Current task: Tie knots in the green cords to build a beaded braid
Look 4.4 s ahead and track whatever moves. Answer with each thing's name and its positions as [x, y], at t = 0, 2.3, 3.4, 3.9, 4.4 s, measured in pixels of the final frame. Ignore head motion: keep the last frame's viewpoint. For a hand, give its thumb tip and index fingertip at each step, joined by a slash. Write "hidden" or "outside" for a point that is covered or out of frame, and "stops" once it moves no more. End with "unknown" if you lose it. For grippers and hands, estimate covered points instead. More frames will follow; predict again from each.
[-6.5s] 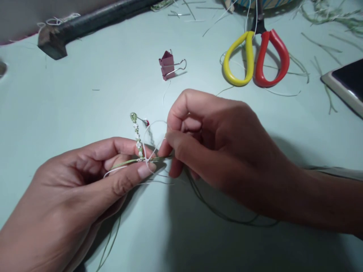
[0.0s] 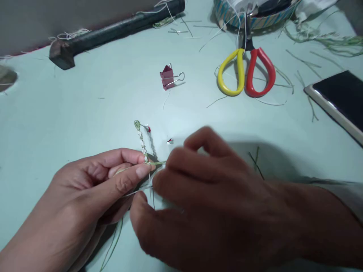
right hand: [152, 201]/[149, 207] [182, 129]/[178, 134] [170, 162]/[161, 172] [171, 161]/[169, 169] [173, 165]/[174, 173]

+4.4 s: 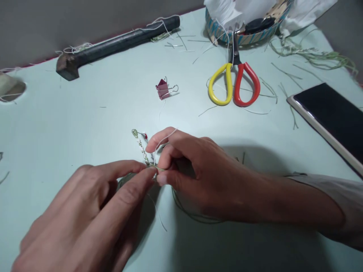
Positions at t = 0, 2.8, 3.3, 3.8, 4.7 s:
beaded braid with green and white cords: [147, 159] [142, 162] [151, 156] [151, 160] [150, 173]
right hand: [167, 170]/[167, 177] [215, 205]/[200, 218] [193, 198]/[200, 210] [193, 202]/[202, 208] [197, 183]/[208, 196]

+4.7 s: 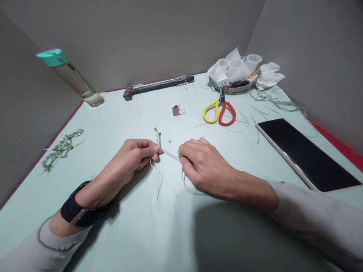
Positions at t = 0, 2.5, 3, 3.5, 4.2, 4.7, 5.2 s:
right hand: [183, 158]/[187, 166] [187, 165]/[191, 172] [188, 160]/[195, 164] [189, 155]/[192, 161] [168, 189]/[154, 175] [177, 215]/[164, 191] [187, 230]/[178, 226]

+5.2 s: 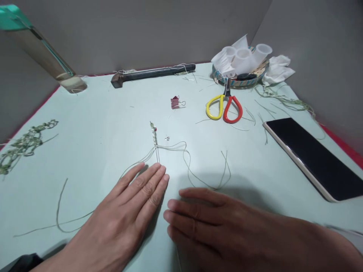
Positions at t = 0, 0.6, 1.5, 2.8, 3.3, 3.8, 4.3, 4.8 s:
right hand: [192, 258]/[178, 248] [222, 215]/[200, 188] [221, 216]/[196, 199] [185, 157]/[183, 161] [186, 155]/[182, 159] [184, 157]/[182, 161] stops

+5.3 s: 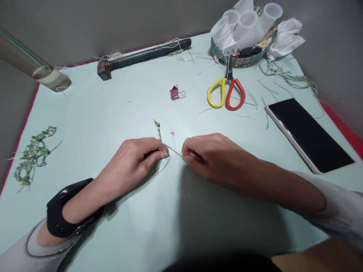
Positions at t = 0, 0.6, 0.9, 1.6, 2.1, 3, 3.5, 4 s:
left hand: [164, 150]/[166, 158] [163, 151]/[166, 157] [161, 153]/[163, 160] [162, 154]/[163, 161] [165, 158]/[159, 166] [158, 155]/[158, 140] [160, 159]/[165, 141] [156, 158]/[160, 146]
right hand: [191, 157]/[196, 163] [168, 190]/[172, 203] [157, 159]/[173, 157] [173, 156]/[175, 161] [186, 171]/[189, 174] [169, 149]/[156, 141] [166, 155]/[165, 160] [167, 155]/[171, 165]

